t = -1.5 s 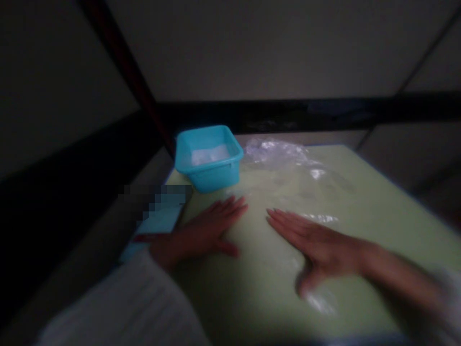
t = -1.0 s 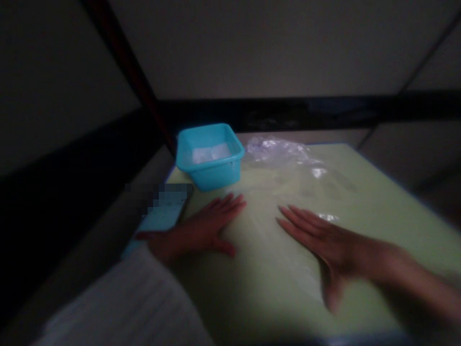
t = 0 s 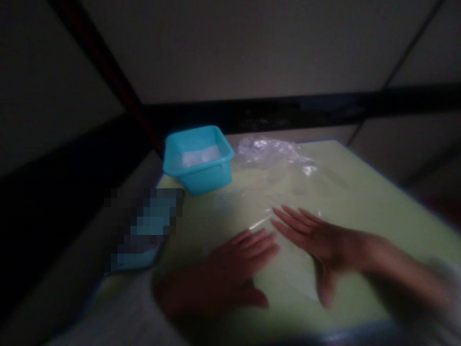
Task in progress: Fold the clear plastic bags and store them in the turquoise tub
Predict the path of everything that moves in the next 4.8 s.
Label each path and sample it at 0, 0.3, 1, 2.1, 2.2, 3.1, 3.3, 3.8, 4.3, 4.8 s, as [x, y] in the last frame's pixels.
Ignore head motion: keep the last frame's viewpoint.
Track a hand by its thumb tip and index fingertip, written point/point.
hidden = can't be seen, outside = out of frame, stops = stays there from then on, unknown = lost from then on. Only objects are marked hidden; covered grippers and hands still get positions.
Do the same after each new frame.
clear plastic bag: [270, 235] [268, 237] [271, 233] [271, 231] [270, 232] [273, 232] [272, 232] [278, 244] [275, 248] [270, 246]
left hand: [271, 314]/[282, 251] [220, 264]/[236, 225] [219, 258]/[234, 223] [238, 242]/[237, 199] [239, 246]/[237, 199] [261, 244]/[266, 213] [261, 246]/[263, 210] [270, 243]/[266, 210] [239, 215]/[237, 197] [227, 199]/[230, 204]
right hand: [324, 315]/[272, 226] [324, 315]/[271, 225] [313, 258]/[285, 198] [312, 260]/[284, 199] [311, 260]/[284, 200] [285, 252]/[270, 206] [286, 254]/[271, 206] [278, 230]/[267, 195] [276, 224]/[269, 193] [278, 218]/[268, 191]

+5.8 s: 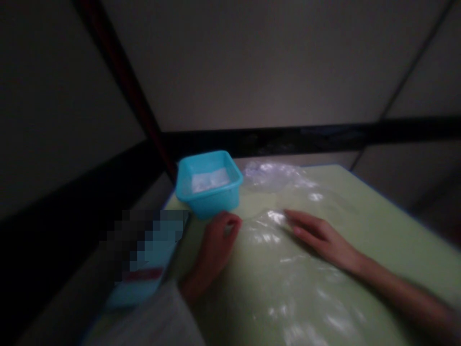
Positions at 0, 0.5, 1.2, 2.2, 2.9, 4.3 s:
clear plastic bag: [285, 274] [283, 275] [283, 271] [277, 197] [280, 237] [278, 257]
left hand: [238, 222]/[241, 227] [239, 221]/[242, 225] [236, 227]/[236, 230] [243, 226]/[239, 231] [241, 250]/[242, 257] [257, 273]/[254, 227]
right hand: [293, 231]/[282, 214] [288, 245]/[277, 219] [309, 239]/[310, 242] [317, 220]/[318, 225] [313, 233]/[305, 236] [315, 325]/[283, 234]

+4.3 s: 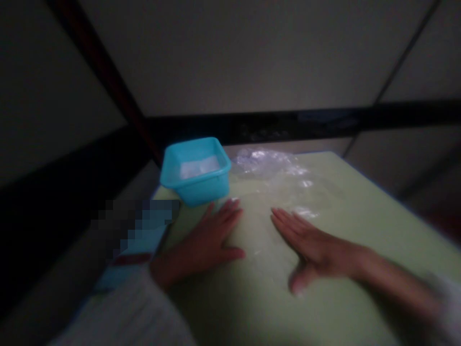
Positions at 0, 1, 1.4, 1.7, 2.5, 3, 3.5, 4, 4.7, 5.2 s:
clear plastic bag: [265, 240] [270, 246] [271, 248] [270, 246] [268, 250] [265, 250] [266, 249] [273, 245] [279, 243] [277, 236]
left hand: [244, 256]/[243, 214] [259, 233]/[257, 209] [240, 233]/[242, 208] [230, 234]/[230, 209] [264, 269]/[262, 227] unknown
right hand: [296, 298]/[271, 219] [275, 220]/[270, 194] [275, 221]/[273, 196] [275, 221]/[272, 193] [269, 278]/[261, 219] [283, 284]/[268, 218] [297, 280]/[278, 219] [314, 254]/[308, 213] [310, 249]/[304, 213] [310, 247]/[303, 212]

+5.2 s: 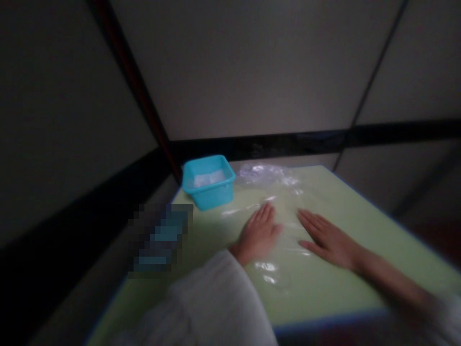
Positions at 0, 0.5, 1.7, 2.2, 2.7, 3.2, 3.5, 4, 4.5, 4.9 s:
left hand: [280, 227]/[274, 210] [240, 225]/[238, 211] [259, 240]/[259, 220] [244, 241]/[245, 220] [261, 238]/[261, 217] [271, 254]/[270, 225] [255, 256]/[255, 223] [251, 260]/[250, 223] stops
right hand: [302, 246]/[296, 216] [303, 247]/[297, 217] [302, 248]/[297, 215] [304, 248]/[297, 215] [314, 249]/[306, 217] [315, 249]/[306, 217] unknown

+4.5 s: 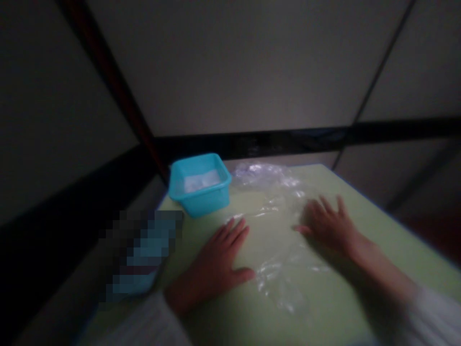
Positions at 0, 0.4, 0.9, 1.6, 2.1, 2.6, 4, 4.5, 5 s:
clear plastic bag: [277, 246] [276, 246] [280, 247] [275, 246] [274, 248] [275, 251] [276, 257] [271, 246] [268, 241]
left hand: [250, 276]/[249, 229] [251, 276]/[249, 230] [276, 236]/[271, 213] [239, 237]/[238, 216] [242, 237]/[239, 215] [275, 260]/[272, 228] [243, 254]/[244, 259] [242, 257]/[245, 256] [236, 260]/[240, 249]
right hand: [292, 228]/[303, 206] [291, 236]/[292, 209] [278, 213]/[269, 200] [279, 212]/[271, 198] [277, 303]/[268, 243] [287, 307]/[275, 245] [313, 320]/[315, 330] [292, 236]/[293, 241] [294, 238]/[289, 230]

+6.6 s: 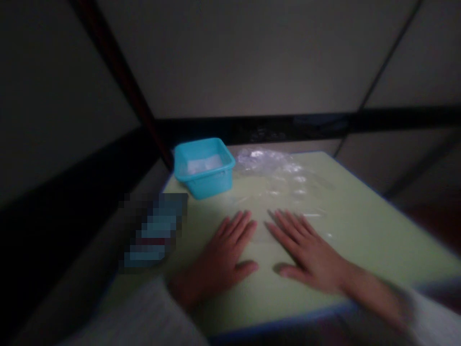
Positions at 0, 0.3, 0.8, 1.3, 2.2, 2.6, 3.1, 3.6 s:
left hand: [254, 265]/[256, 225] [247, 250]/[251, 215] [239, 239]/[247, 213] [232, 237]/[240, 217] [239, 228]/[250, 211] stops
right hand: [279, 277]/[270, 228] [286, 298]/[270, 239] [292, 302]/[274, 245] [293, 293]/[280, 238] [285, 205]/[279, 192] [287, 199]/[279, 187] [288, 207]/[283, 199] [286, 231]/[269, 198]

